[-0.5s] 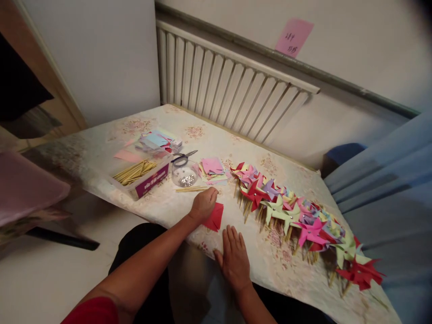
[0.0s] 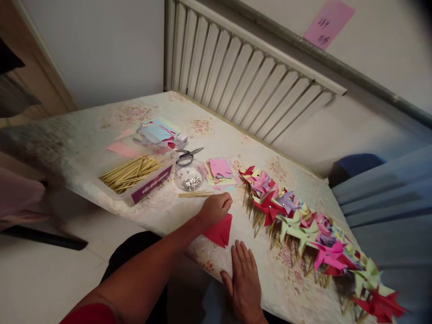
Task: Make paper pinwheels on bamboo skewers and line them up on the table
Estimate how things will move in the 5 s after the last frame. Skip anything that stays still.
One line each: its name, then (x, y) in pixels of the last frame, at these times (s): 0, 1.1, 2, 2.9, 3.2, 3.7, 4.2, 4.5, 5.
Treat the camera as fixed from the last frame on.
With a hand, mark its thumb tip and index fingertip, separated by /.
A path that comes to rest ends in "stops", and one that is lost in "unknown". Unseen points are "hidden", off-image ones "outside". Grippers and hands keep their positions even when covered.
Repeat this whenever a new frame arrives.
bamboo skewer: (198, 193) (197, 193) (210, 190) (226, 192) (225, 195) (226, 205) (227, 207) (227, 208) (228, 202)
left hand: (229, 201)/(229, 207) (218, 210)/(218, 216) (220, 205)/(220, 212) (225, 192)/(226, 194) (228, 193)/(225, 195) (228, 186)/(224, 187) stops
right hand: (223, 270)/(230, 248) (213, 191)/(210, 192) (225, 194)/(220, 194) (228, 203)/(227, 202) (227, 208)/(224, 204) (227, 218)/(224, 216) (228, 219)/(226, 218) (227, 220)/(225, 219) (232, 215)/(231, 219)

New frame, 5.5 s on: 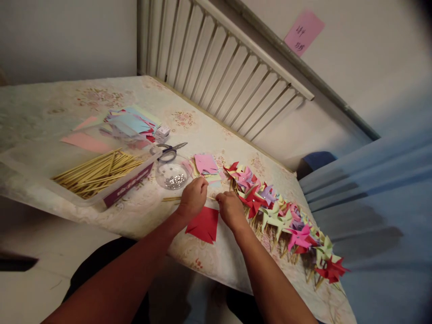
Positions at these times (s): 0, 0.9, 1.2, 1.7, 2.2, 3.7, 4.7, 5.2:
bamboo skewer: (211, 197) (205, 191) (205, 191) (205, 194) stops
left hand: (204, 186)/(207, 189) (198, 199)/(203, 204) (197, 198)/(201, 202) (193, 196)/(195, 197) (193, 196)/(196, 197) (203, 215)/(205, 215) (200, 219)/(202, 219) (202, 220)/(202, 220)
right hand: (221, 200)/(216, 201) (214, 196)/(212, 196) (215, 195)/(212, 197) (217, 195)/(213, 196) (219, 196)/(214, 194) (223, 212)/(220, 211) (220, 214)/(219, 217) (218, 217)/(218, 219)

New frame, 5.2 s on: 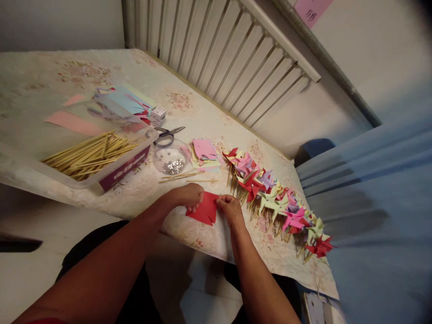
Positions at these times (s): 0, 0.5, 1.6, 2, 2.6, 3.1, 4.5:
red paper square with diagonal cuts: (205, 207) (204, 206) (212, 183) (215, 181) (224, 179) (230, 177) (221, 181)
left hand: (201, 203)/(201, 204) (203, 195)/(203, 195) (217, 184)/(217, 180) (215, 179)/(218, 177) (216, 174)/(211, 179) (214, 177)/(218, 172) (216, 181)/(212, 182)
right hand: (216, 200)/(217, 202) (215, 195)/(216, 200) (227, 172)/(228, 177) (225, 177)/(222, 178) unknown

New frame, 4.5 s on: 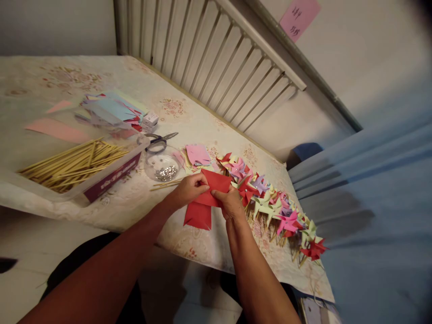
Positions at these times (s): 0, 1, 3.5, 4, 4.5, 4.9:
red paper square with diagonal cuts: (214, 188) (214, 188) (225, 187) (222, 186) (217, 187) (215, 186)
left hand: (210, 187)/(206, 189) (208, 185)/(205, 174) (210, 195)/(220, 189) (214, 188)/(214, 189) (213, 187)/(206, 188) (211, 181)/(205, 187)

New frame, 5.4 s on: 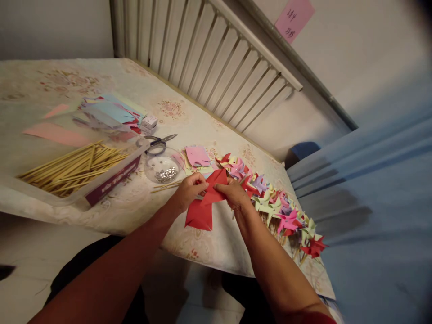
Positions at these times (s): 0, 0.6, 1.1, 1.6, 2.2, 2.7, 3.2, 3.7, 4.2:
red paper square with diagonal cuts: (215, 186) (214, 186) (213, 187) (213, 187) (214, 184) (211, 184) (207, 184) stops
left hand: (210, 185)/(203, 187) (211, 186)/(203, 188) (210, 186)/(202, 188) (209, 187)/(202, 188) (212, 185)/(204, 170) (213, 187)/(213, 181) (211, 183)/(210, 179) stops
right hand: (212, 186)/(212, 185) (212, 185)/(212, 185) (211, 185)/(211, 185) (211, 188)/(210, 185) (213, 182)/(213, 179) (210, 182)/(210, 180) (207, 183)/(208, 179) (224, 185)/(225, 180) (219, 194)/(215, 192)

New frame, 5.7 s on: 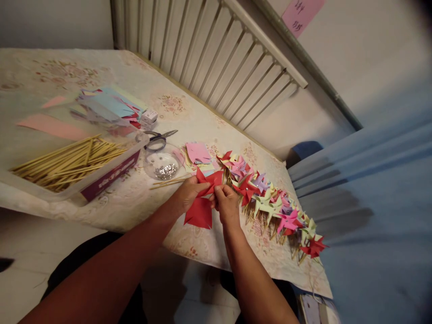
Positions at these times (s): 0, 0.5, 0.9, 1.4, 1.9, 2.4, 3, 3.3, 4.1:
red paper square with diagonal cuts: (210, 184) (210, 185) (211, 185) (211, 184) (212, 185) (215, 194) (215, 193) (214, 183) (208, 182)
left hand: (215, 185)/(214, 185) (213, 186)/(214, 183) (214, 187)/(213, 183) (213, 188)/(213, 183) (213, 187)/(215, 181) (215, 198)/(216, 193) (217, 188)/(213, 190) (217, 182)/(216, 182) (211, 181)/(212, 177)
right hand: (214, 185)/(214, 193) (214, 187)/(215, 194) (213, 187)/(215, 193) (215, 188)/(215, 192) (222, 183)/(223, 187) (220, 190)/(219, 187) (218, 192)/(222, 196) (216, 182)/(219, 185) (226, 181)/(225, 182)

